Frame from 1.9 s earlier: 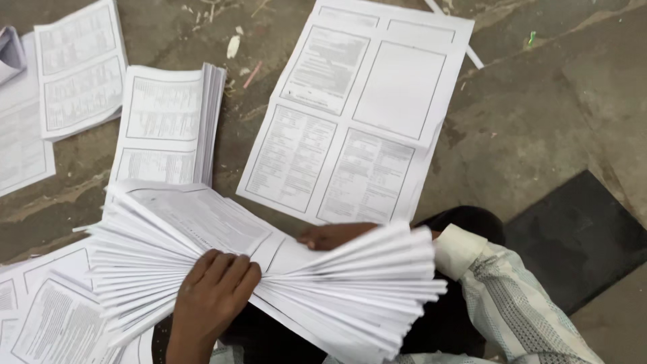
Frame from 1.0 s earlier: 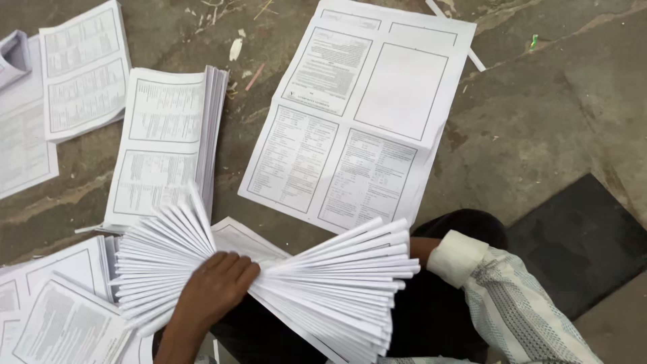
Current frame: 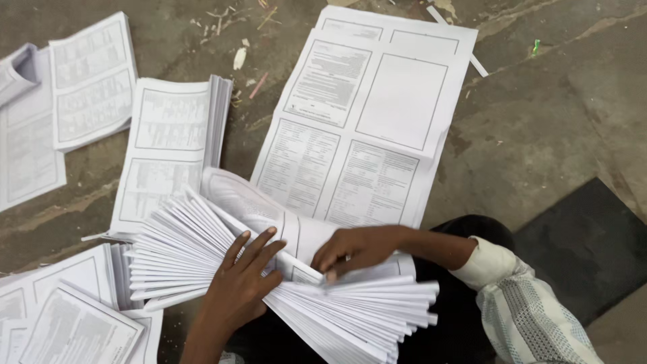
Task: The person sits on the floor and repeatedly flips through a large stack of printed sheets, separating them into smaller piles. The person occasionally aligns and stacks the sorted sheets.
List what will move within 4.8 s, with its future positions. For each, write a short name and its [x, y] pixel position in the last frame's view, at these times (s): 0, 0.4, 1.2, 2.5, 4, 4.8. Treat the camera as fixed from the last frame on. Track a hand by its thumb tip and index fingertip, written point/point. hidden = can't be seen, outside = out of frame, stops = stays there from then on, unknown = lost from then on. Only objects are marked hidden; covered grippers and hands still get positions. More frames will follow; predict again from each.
printed sheet: [349, 133] [347, 153] [309, 247] hidden hidden hidden
printed sheet: hidden hidden [353, 135] [345, 152] hidden hidden
printed sheet: hidden hidden hidden hidden [357, 116] [311, 229]
left hand: [262, 286]/[272, 284] [266, 281]/[274, 281] [264, 273]/[278, 261] [263, 284]/[279, 274] [273, 275]/[274, 275] [275, 276]/[277, 273]
right hand: [328, 268]/[329, 268] [358, 163]/[356, 154] [352, 261]/[352, 252] [355, 159]/[352, 151] [331, 208]/[323, 204] [337, 251]/[332, 247]

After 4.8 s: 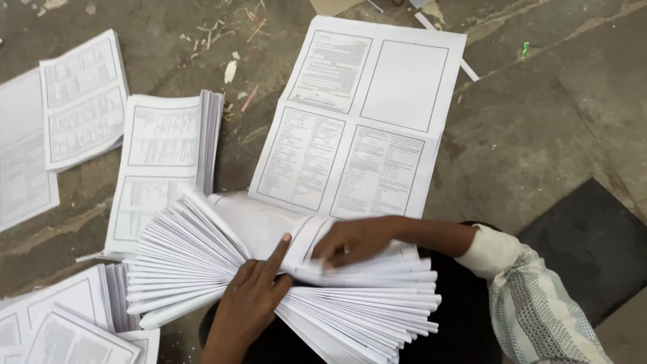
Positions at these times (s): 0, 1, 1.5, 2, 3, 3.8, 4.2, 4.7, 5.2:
printed sheet: [354, 123] [352, 124] [330, 248] hidden hidden hidden hidden hidden hidden
printed sheet: hidden hidden [352, 125] [301, 204] [316, 249] hidden hidden hidden hidden
printed sheet: hidden hidden hidden [326, 151] [309, 177] [350, 131] [353, 124] [280, 208] [279, 286]
left hand: [275, 287]/[277, 283] [280, 294]/[285, 281] [283, 297]/[291, 283] [283, 295]/[286, 286] [289, 301]/[292, 292] [287, 306]/[292, 296] [288, 307]/[292, 298] [279, 310]/[282, 304] [278, 356]/[280, 352]
right hand: [336, 259]/[331, 255] [353, 133]/[359, 106] [337, 194]/[328, 188] [336, 256]/[333, 252] [360, 173]/[364, 155] [365, 164]/[383, 120] [382, 138]/[392, 116] [329, 254]/[328, 252] outside/[311, 340]

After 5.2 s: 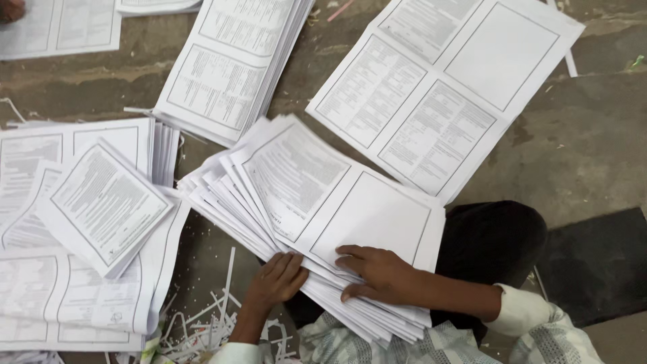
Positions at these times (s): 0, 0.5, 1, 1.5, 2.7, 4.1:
bundle of folded printed sheets: [318, 222] [319, 209] [317, 214] [315, 215] [324, 181] [360, 175]
left hand: [299, 270]/[303, 267] [299, 282]/[298, 264] [302, 284]/[301, 266] [302, 288]/[299, 272] [344, 187]/[345, 177] [255, 192]/[251, 164]
right hand: [341, 300]/[340, 264] [342, 281]/[347, 258] [329, 279]/[337, 228] [336, 241]/[330, 217] [398, 191]/[381, 171] [395, 181]/[389, 171]

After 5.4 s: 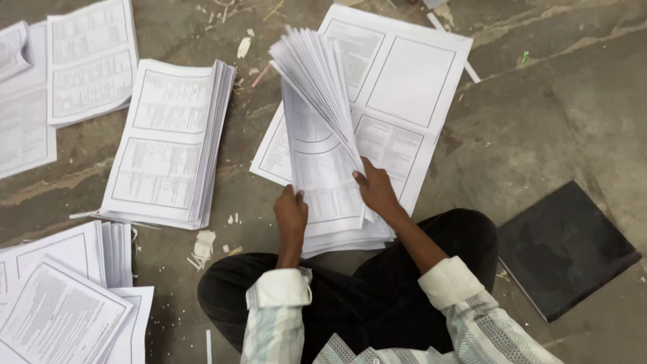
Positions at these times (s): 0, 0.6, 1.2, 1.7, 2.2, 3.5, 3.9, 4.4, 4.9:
bundle of folded printed sheets: [323, 147] [331, 138] [367, 164] [355, 123] [394, 149] [362, 143] [367, 127] [345, 128] [349, 174]
left hand: [299, 191]/[293, 190] [285, 184]/[265, 174] [298, 207]/[251, 187] [306, 169]/[299, 164] [312, 195]/[303, 169] [297, 164]/[291, 156] [303, 167]/[293, 159] [273, 177]/[267, 169] [261, 231]/[219, 216]
right hand: [354, 173]/[359, 160] [380, 180]/[428, 126] [417, 199]/[439, 149] [421, 144]/[424, 134] [427, 192]/[468, 110] [447, 119]/[443, 67] [412, 146]/[422, 121] [366, 135]/[381, 105] [337, 194]/[340, 171]

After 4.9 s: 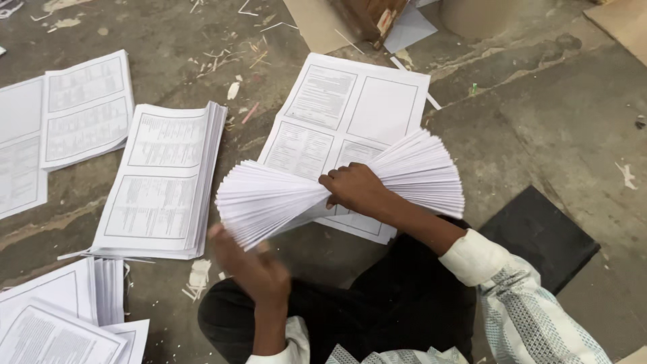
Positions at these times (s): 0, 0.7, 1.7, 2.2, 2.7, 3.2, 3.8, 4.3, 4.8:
bundle of folded printed sheets: [339, 187] [355, 236] [359, 245] [347, 246] [349, 249] [335, 252] [326, 166] [322, 176] [273, 174]
left hand: [263, 240]/[223, 226] [329, 258]/[325, 242] [313, 251]/[309, 247] [235, 274]/[239, 263] [225, 289]/[236, 269] [226, 284]/[236, 259] [191, 173]/[161, 152] [209, 284]/[194, 279] [237, 292]/[220, 281]
right hand: [330, 206]/[330, 185] [344, 259]/[345, 235] [444, 228]/[442, 214] [459, 220]/[444, 202] [474, 210]/[456, 202] [402, 241]/[401, 212] [389, 207]/[393, 206] [365, 197]/[369, 199] [325, 191]/[335, 190]

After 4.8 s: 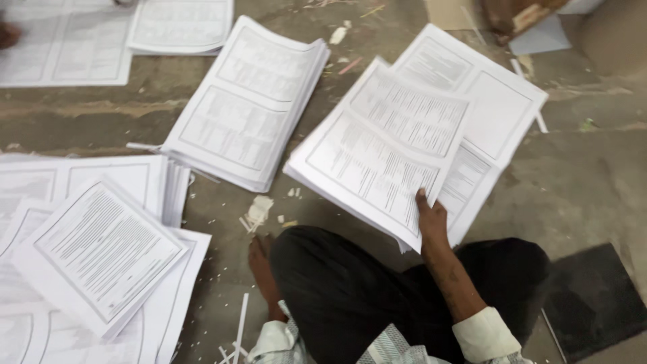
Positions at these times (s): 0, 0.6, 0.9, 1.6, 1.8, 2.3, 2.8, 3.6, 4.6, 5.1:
bundle of folded printed sheets: [382, 154] [242, 62] [257, 100] [246, 96] stops
stack of large unfolded printed sheets: [460, 116] [460, 116] [460, 116] [460, 116] [460, 116] [430, 138] [438, 135] [415, 139] [404, 158] [405, 165]
printed sheet: hidden hidden hidden [436, 129] [436, 129] [432, 136] [442, 133] [420, 138] [414, 159] [424, 151]
left hand: [282, 249]/[268, 233] [280, 252]/[269, 237] [280, 249]/[267, 235] [272, 250]/[261, 231] [269, 240]/[257, 222] unknown
right hand: [418, 189]/[420, 190] [278, 100]/[284, 105] [283, 139]/[292, 138] [391, 178]/[388, 175] [494, 146]/[495, 147] [443, 147]/[442, 147] [456, 155]/[457, 153] [474, 167]/[476, 171] [461, 177]/[487, 173] [397, 188]/[394, 183]

